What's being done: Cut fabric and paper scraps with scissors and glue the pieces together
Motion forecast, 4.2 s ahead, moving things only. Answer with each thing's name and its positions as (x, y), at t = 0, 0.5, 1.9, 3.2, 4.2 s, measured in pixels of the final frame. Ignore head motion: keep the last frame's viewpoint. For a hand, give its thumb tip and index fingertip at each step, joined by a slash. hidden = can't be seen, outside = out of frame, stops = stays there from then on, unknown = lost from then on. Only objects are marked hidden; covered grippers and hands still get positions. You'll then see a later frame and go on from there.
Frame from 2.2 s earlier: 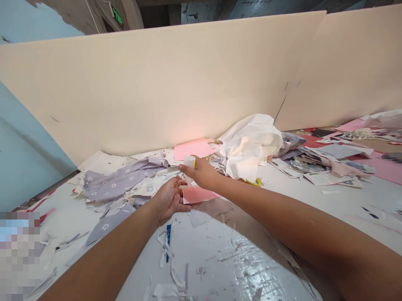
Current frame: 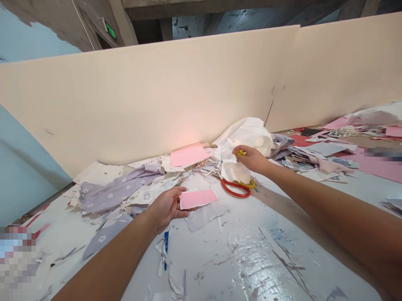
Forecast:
small pink card with white edge: (198, 199) (198, 199) (198, 199) (194, 194) (203, 207)
white scrap with yellow label: (234, 156) (244, 139) (244, 151) (248, 145) (248, 145)
small lavender floral fabric piece: (205, 217) (205, 217) (205, 217) (205, 217) (226, 177)
left hand: (185, 195)/(186, 189) (185, 196)/(186, 189) (184, 196)/(186, 189) (181, 193)/(181, 183) (185, 196)/(186, 192)
right hand: (237, 155)/(233, 152) (247, 133)/(248, 127) (242, 148)/(249, 143) (218, 195)/(225, 195) (230, 172)/(220, 161)

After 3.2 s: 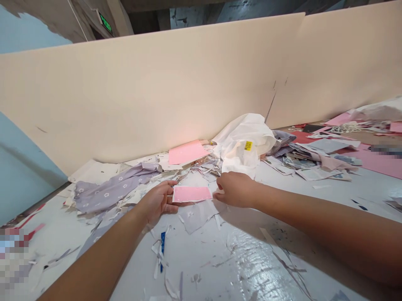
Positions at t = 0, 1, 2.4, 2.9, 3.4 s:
small pink card with white edge: (192, 194) (201, 208) stops
small lavender floral fabric piece: (199, 216) (224, 177) (195, 180) (203, 202) (193, 200)
left hand: (178, 193)/(178, 182) (182, 196)/(184, 191) (168, 184)/(176, 192) (158, 210)/(169, 217) unknown
right hand: (217, 195)/(224, 194) (229, 171)/(218, 159) (226, 169)/(222, 174) (249, 189)/(234, 189) (239, 215)/(230, 216)

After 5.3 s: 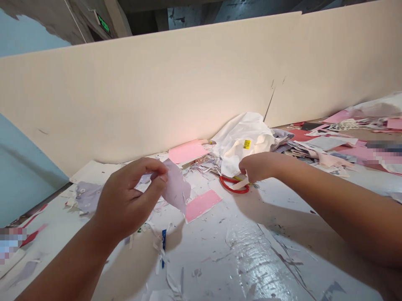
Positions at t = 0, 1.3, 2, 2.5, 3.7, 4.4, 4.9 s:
small lavender floral fabric piece: (175, 186) (175, 184) (195, 189) (253, 248) (192, 253) (194, 251) (208, 233)
left hand: (160, 175)/(164, 176) (157, 175)/(166, 170) (183, 185)/(185, 179) (198, 209)/(202, 200) (198, 235)/(200, 250) (180, 245)/(209, 224) (167, 240)/(187, 244)

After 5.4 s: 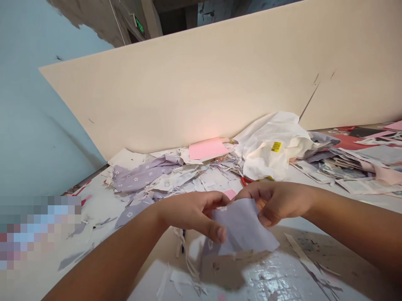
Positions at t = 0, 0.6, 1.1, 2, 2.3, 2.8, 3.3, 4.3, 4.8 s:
small lavender floral fabric piece: (240, 229) (241, 237) (223, 206) (214, 185) (209, 182) (200, 170) (208, 147) (212, 141) (221, 144)
scissors with red and yellow handles: (250, 180) (250, 180) (250, 180) (253, 182) (259, 177) (252, 157) (269, 146) (262, 164) (255, 177)
left hand: (225, 240)/(235, 213) (210, 217)/(211, 218) (218, 181)/(224, 188) (211, 174)/(211, 184) (205, 169)/(205, 173) (193, 157)/(193, 164) (197, 132)/(196, 143) (201, 126)/(202, 135) (208, 129)/(209, 136)
right hand: (268, 228)/(254, 221) (277, 223)/(261, 223) (227, 194)/(228, 194) (256, 187)/(263, 182) (259, 180)/(264, 177) (251, 172)/(255, 159) (259, 156)/(271, 149) (257, 166)/(259, 162) (255, 174)/(253, 176)

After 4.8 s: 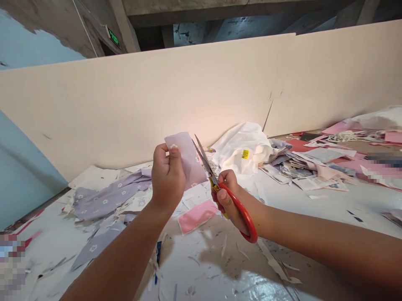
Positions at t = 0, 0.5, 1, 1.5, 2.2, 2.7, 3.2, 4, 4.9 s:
small lavender floral fabric piece: (188, 161) (191, 162) (193, 164) (192, 163) (191, 162) (188, 161) (189, 169) (191, 165) (194, 168)
scissors with red and yellow handles: (221, 189) (220, 190) (220, 190) (219, 189) (219, 189) (218, 190) (215, 196) (217, 195) (218, 195)
left hand: (173, 148)/(176, 153) (178, 151)/(180, 156) (180, 152)/(182, 158) (179, 152)/(181, 157) (177, 151)/(180, 157) (179, 147)/(180, 158) (179, 150)/(180, 159) (182, 150)/(183, 158) (186, 152)/(188, 157)
right hand: (218, 188)/(220, 189) (217, 192)/(220, 191) (218, 191)/(220, 193) (218, 192)/(220, 194) (217, 193)/(222, 197) (215, 193)/(222, 199) (216, 199)/(217, 196) stops

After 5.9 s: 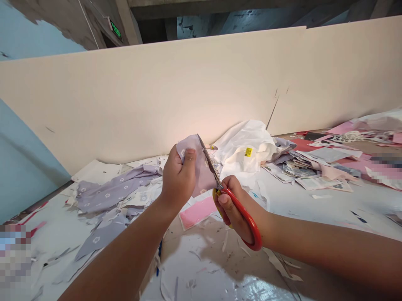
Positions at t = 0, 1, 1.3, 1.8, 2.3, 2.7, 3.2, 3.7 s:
small lavender floral fabric piece: (199, 165) (198, 165) (198, 165) (197, 166) (202, 169) (206, 173) (212, 175) (212, 176)
scissors with red and yellow handles: (222, 190) (222, 190) (222, 190) (222, 188) (224, 187) (225, 185) stops
left hand: (190, 148)/(193, 149) (188, 147)/(193, 148) (187, 147)/(192, 150) (186, 148)/(191, 151) (194, 151)/(199, 155) (200, 153)/(205, 159) (205, 157)/(208, 162) (206, 158)/(209, 162)
right hand: (222, 194)/(223, 198) (220, 193)/(226, 200) (218, 194)/(226, 200) (225, 193)/(224, 194) (227, 191)/(223, 192) (227, 186)/(225, 190) (230, 182)/(226, 188) (227, 181)/(226, 190)

